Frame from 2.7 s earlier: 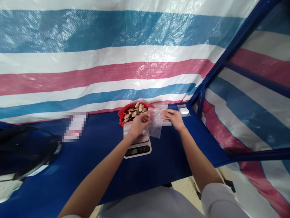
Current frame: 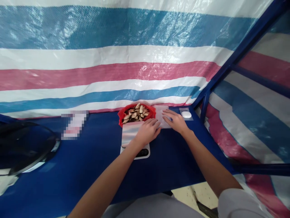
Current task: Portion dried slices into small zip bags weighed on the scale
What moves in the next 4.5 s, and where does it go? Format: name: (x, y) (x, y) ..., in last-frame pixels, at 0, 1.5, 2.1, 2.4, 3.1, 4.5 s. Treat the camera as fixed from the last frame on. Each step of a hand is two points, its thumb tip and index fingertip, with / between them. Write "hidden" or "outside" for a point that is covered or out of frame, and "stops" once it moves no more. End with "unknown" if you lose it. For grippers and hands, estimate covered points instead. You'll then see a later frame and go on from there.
left hand: (161, 127)/(161, 124) (118, 135)/(118, 127) (119, 135)/(118, 127) (119, 135)/(118, 126) (116, 130)/(113, 123) (116, 130)/(115, 123)
right hand: (164, 117)/(161, 114) (155, 133)/(153, 126) (155, 133)/(153, 126) (155, 133)/(153, 126) (158, 128)/(156, 123) (158, 123)/(157, 119)

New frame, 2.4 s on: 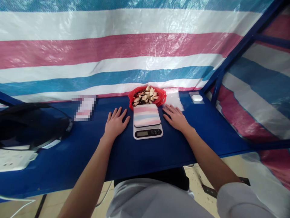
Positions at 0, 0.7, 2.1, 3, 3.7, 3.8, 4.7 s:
small clear zip bag: (173, 101) (173, 101) (170, 102) (170, 101) (154, 98) (150, 98) (127, 102)
left hand: (128, 117)/(126, 109) (125, 112)/(121, 106) (125, 112)/(123, 106) (125, 112)/(123, 107) (144, 97)/(145, 97) (142, 96)/(143, 97) (126, 97)/(126, 91)
right hand: (164, 115)/(162, 109) (169, 109)/(166, 104) (167, 105)/(166, 102) (172, 99)/(171, 99) (164, 96)/(160, 98) (162, 96)/(158, 98) (140, 86)/(138, 88)

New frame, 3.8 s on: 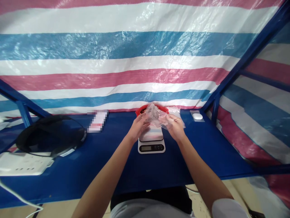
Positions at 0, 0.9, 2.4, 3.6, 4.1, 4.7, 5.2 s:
small clear zip bag: (155, 116) (136, 119) (137, 125) (142, 120) stops
left hand: (149, 114)/(149, 114) (136, 114)/(136, 109) (141, 113)/(140, 120) (151, 123)/(147, 109) (149, 121)/(145, 108) (150, 123)/(147, 110) (148, 119)/(145, 111)
right hand: (165, 115)/(162, 117) (147, 106)/(146, 106) (144, 116)/(142, 117) (147, 115)/(147, 118) (148, 114)/(148, 118) (144, 117)/(145, 120) (148, 113)/(146, 112)

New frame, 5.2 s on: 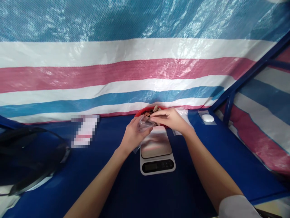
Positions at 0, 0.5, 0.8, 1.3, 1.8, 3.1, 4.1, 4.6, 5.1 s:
small clear zip bag: (143, 130) (136, 126) (136, 125) (136, 125) (137, 125) (137, 124) (141, 129) (142, 130) (142, 131)
bunch of dried slices: hidden hidden hidden hidden (156, 112) (157, 109) (151, 116) (152, 119) (150, 121)
left hand: (152, 128)/(147, 116) (146, 124)/(142, 113) (145, 123)/(142, 112) (145, 123)/(142, 111) (146, 123)/(143, 111) (145, 123)/(142, 111) (150, 128)/(150, 118) (152, 129)/(151, 117) (153, 131)/(152, 118)
right hand: (152, 120)/(149, 118) (160, 111)/(158, 109) (157, 109)/(153, 107) (157, 112)/(151, 111) (156, 112)/(152, 112) (153, 110)/(151, 108) (147, 119)/(145, 116) (149, 122)/(147, 123) unknown

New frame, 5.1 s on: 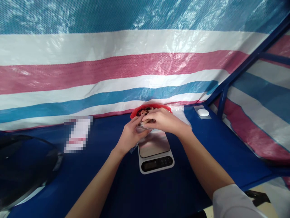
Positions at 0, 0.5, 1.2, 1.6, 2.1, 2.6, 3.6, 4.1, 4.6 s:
bunch of dried slices: (147, 120) (145, 122) (143, 123) (142, 122) (141, 122) (141, 125) (138, 127) stops
left hand: (151, 130)/(149, 116) (150, 130)/(147, 118) (149, 131)/(144, 112) (149, 130)/(145, 116) (148, 129)/(145, 116) (148, 130)/(147, 118) (133, 120)/(140, 118) (135, 118)/(137, 120) (147, 129)/(143, 113)

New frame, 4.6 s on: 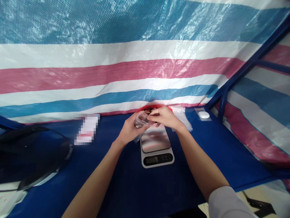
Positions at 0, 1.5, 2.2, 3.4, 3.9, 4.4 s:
small clear zip bag: (141, 124) (137, 122) (141, 123) (142, 126) (147, 126) (155, 130)
left hand: (150, 126)/(147, 112) (143, 122)/(141, 114) (147, 125)/(146, 114) (151, 127)/(149, 113) (147, 129)/(149, 115) (149, 136)/(147, 119)
right hand: (147, 119)/(146, 121) (156, 112)/(153, 108) (154, 114)/(150, 106) unknown

